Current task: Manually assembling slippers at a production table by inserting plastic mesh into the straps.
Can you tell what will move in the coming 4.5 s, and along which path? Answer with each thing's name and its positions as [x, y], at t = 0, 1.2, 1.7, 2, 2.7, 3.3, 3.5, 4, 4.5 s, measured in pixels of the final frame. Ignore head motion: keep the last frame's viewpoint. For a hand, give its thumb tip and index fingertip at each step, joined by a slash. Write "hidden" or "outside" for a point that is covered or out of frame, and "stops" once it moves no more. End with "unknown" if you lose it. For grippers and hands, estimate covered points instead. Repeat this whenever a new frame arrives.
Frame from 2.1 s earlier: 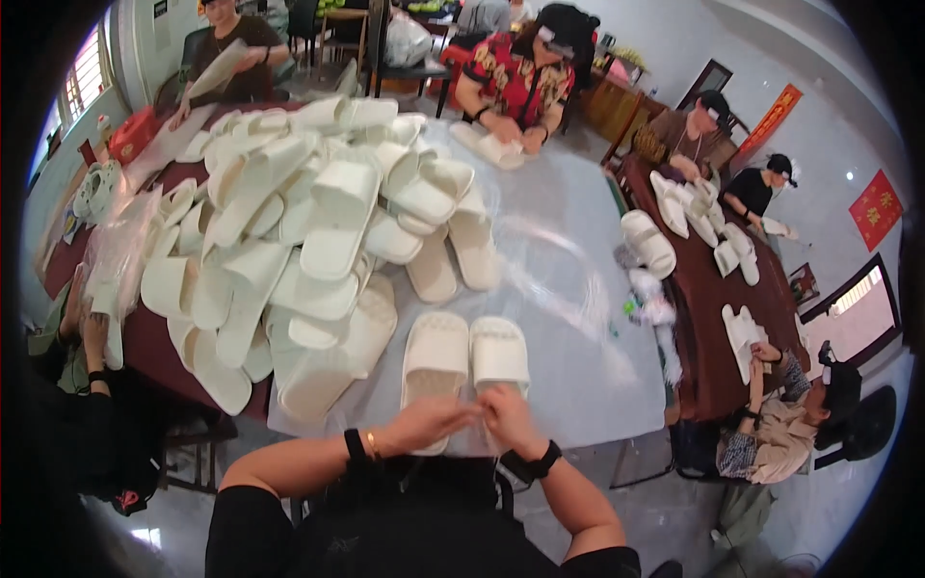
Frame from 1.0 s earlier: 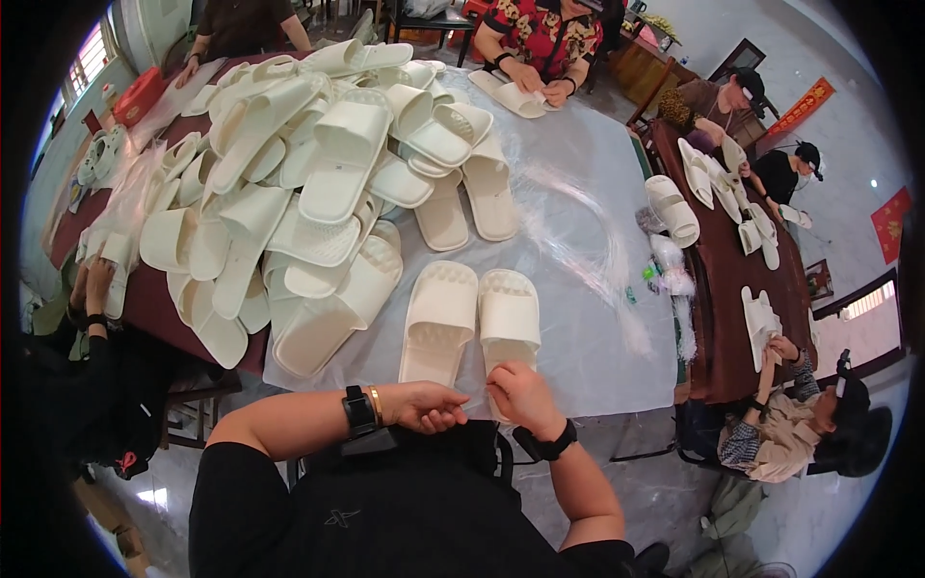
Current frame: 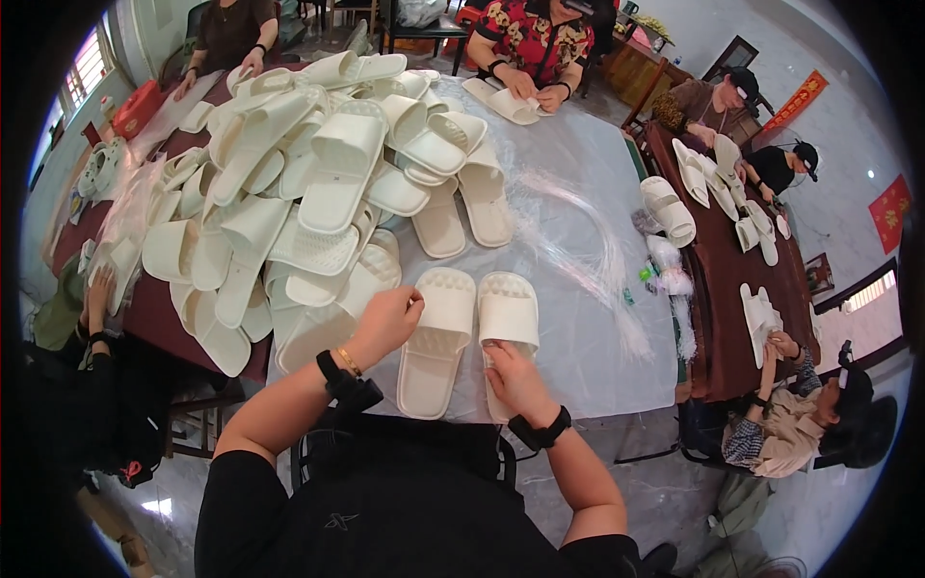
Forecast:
cream slide slipper: [435, 342] [435, 342] [435, 342] [435, 342] [433, 335] [427, 345] [423, 349] [437, 357] [433, 370]
thin clear plastic tie: [451, 324] [487, 357] [478, 374] [488, 374] [467, 345] hidden hidden hidden hidden
left hand: [425, 306]/[417, 304] [471, 374]/[468, 371] [458, 392]/[457, 388] [470, 380]/[471, 373] [442, 356]/[447, 338] [455, 347]/[456, 325] [446, 302]/[433, 282] [429, 286]/[435, 279] [469, 321]/[452, 317]
right hand: [490, 370]/[487, 348] [496, 365]/[491, 348] [490, 379]/[488, 374] [495, 382]/[491, 373] [491, 363]/[485, 352] [481, 365]/[485, 366] [478, 358]/[483, 363] stops

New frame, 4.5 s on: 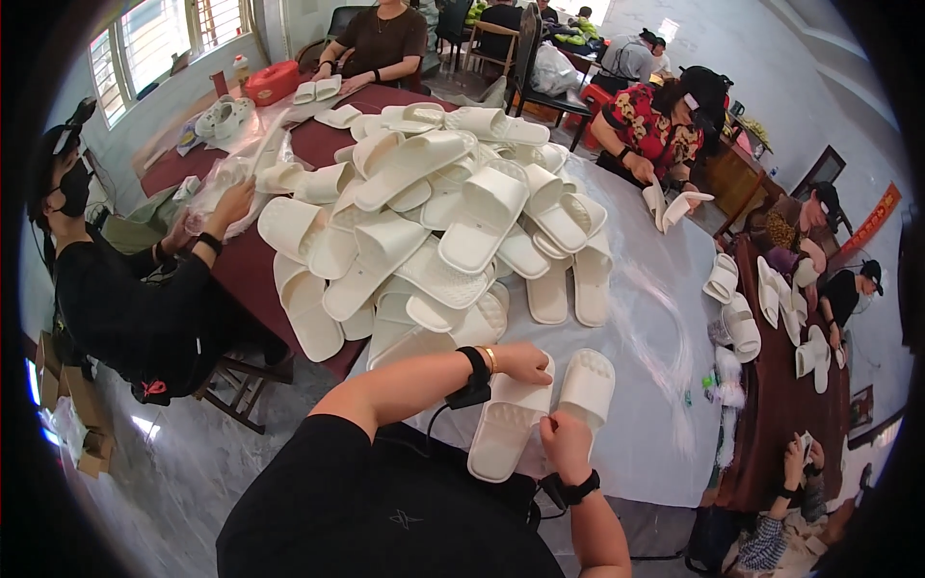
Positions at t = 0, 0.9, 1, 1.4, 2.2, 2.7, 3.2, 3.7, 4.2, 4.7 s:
cream slide slipper: [510, 416] [516, 421] [516, 421] [524, 429] [523, 418] [515, 428] [518, 429] stops
left hand: [550, 384]/[534, 377] [555, 386]/[537, 382] [555, 389]/[536, 379] [558, 391]/[540, 384] [536, 365]/[528, 365] [526, 375]/[518, 376] [544, 389]/[531, 389] [544, 389]/[541, 382] [544, 372]/[542, 368] [536, 371]/[533, 370]

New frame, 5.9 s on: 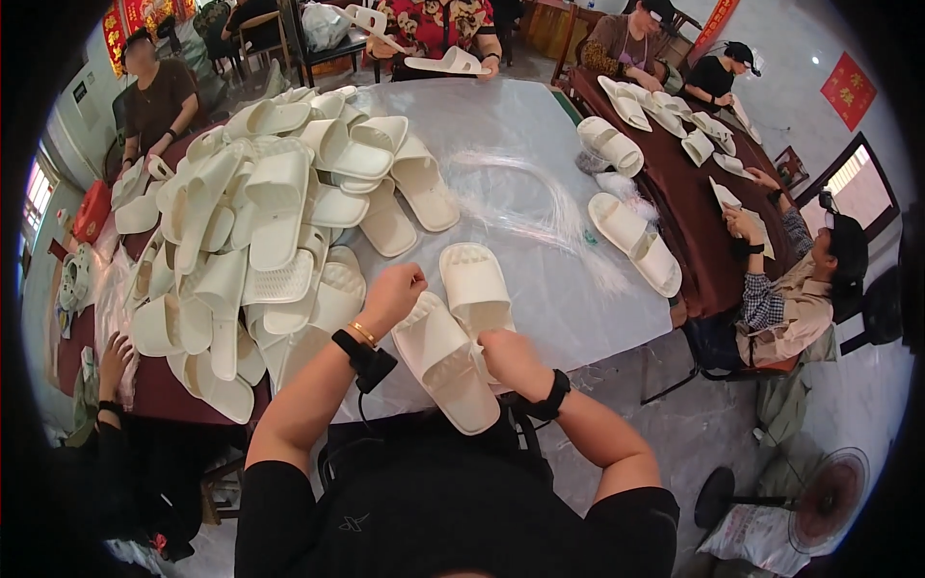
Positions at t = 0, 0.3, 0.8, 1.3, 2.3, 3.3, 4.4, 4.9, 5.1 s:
thin clear plastic tie: [451, 315] [455, 310] [465, 297] [459, 290] [445, 275] [425, 279] [433, 296] stops
left hand: [424, 285]/[420, 283] [426, 275]/[421, 274] [460, 273]/[459, 273] [468, 289]/[459, 293] [434, 287]/[436, 278] [399, 285]/[394, 284] [425, 299]/[429, 296] stops
right hand: [489, 352]/[485, 347] [491, 347]/[490, 344] [481, 337]/[476, 331] [479, 346]/[475, 341] [452, 280]/[447, 279] [455, 284]/[452, 284] [445, 295]/[444, 294] stops

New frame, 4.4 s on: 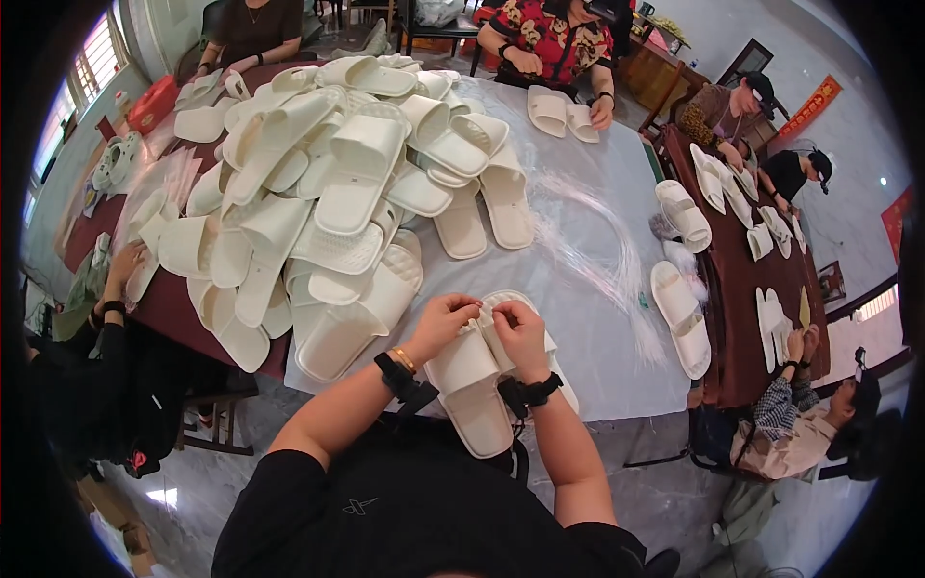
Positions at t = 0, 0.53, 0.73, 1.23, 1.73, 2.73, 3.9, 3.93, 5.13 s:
left hand: [478, 310]/[481, 307] [477, 310]/[479, 308] [477, 311]/[478, 309] [475, 312]/[476, 310] [477, 311]/[479, 309] [476, 317]/[474, 315] [487, 312]/[485, 307] [486, 311]/[483, 306] [360, 369]/[365, 359]
right hand: [498, 312]/[496, 310] [497, 313]/[496, 309] [496, 314]/[497, 311] [496, 315]/[497, 312] [502, 314]/[501, 310] [490, 316]/[490, 312] [494, 314]/[496, 311] [492, 314]/[494, 311] [526, 362]/[542, 359]

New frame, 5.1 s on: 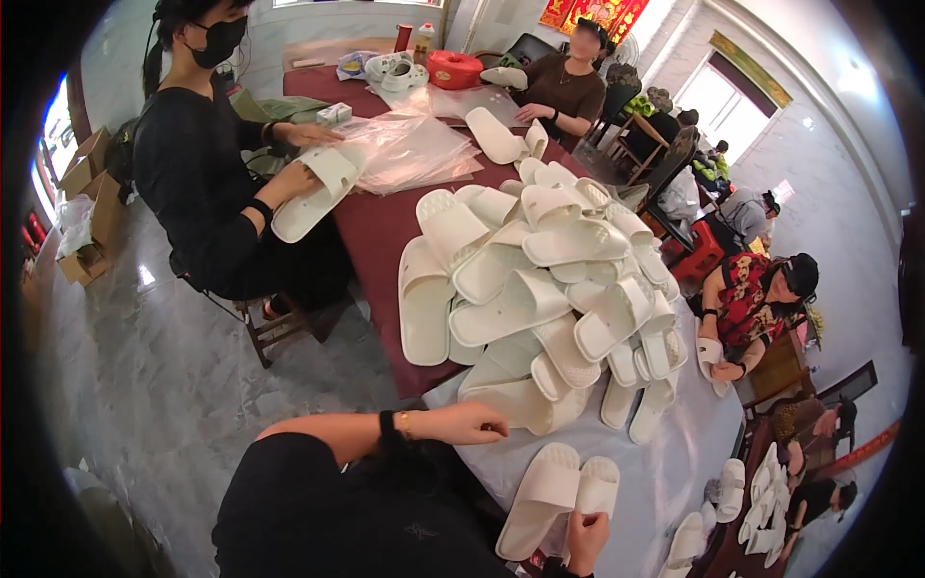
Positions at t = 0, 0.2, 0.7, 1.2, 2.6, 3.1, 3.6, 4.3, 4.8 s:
cream slide slipper: [539, 501] [538, 503] [553, 493] [608, 471] hidden hidden hidden hidden hidden
cream slide slipper: [593, 503] [592, 502] [602, 487] [657, 461] hidden hidden hidden hidden hidden
left hand: [499, 439]/[504, 434] [469, 416]/[474, 413] [467, 416]/[475, 415] [441, 415]/[449, 415] [364, 435]/[360, 422] [367, 435]/[371, 436] [392, 433]/[387, 433] [389, 454]/[385, 440] [470, 452]/[499, 434]
right hand: [579, 516]/[589, 521] [566, 519]/[578, 520] [583, 486]/[590, 489] [633, 484]/[641, 481] outside outside outside outside outside

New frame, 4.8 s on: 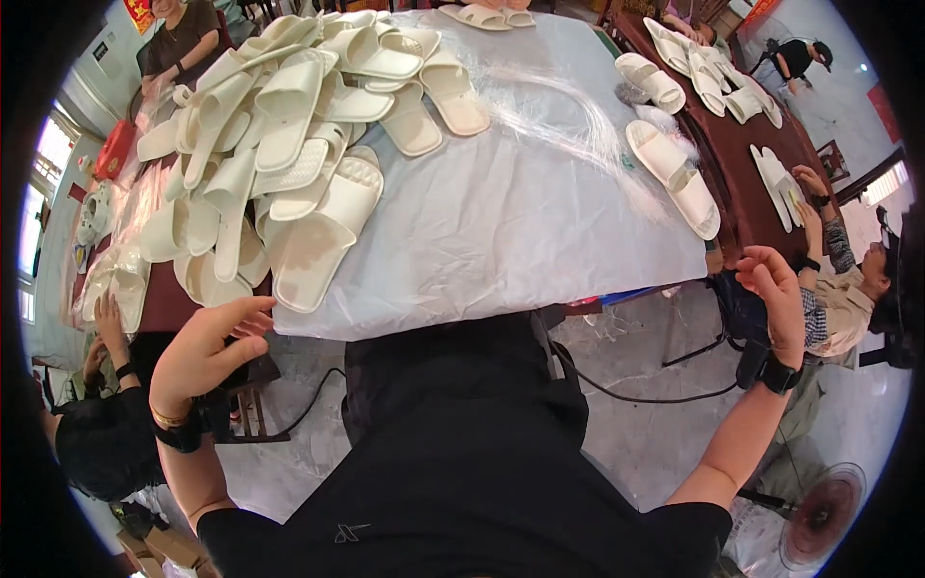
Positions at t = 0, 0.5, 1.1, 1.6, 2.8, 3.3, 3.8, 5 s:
cream slide slipper: [687, 197] [687, 197] [687, 197] [687, 197] [679, 194] [590, 180] [445, 234] [444, 238]
cream slide slipper: [655, 153] [655, 153] [655, 153] [655, 153] [656, 157] [606, 113] [505, 186] [509, 215]
left hand: [262, 342]/[270, 299] [297, 352]/[303, 313] [334, 357]/[340, 324] [346, 369]/[350, 335] [369, 335]/[375, 311] [447, 271]/[445, 232] [421, 259]/[427, 239] [463, 259]/[439, 203]
right hand: [754, 264]/[746, 251] [670, 238]/[663, 223] [650, 250]/[643, 238] [663, 261]/[656, 250] [688, 198]/[686, 190] [602, 185]/[610, 177] [521, 212]/[539, 179] [649, 152]/[665, 121]

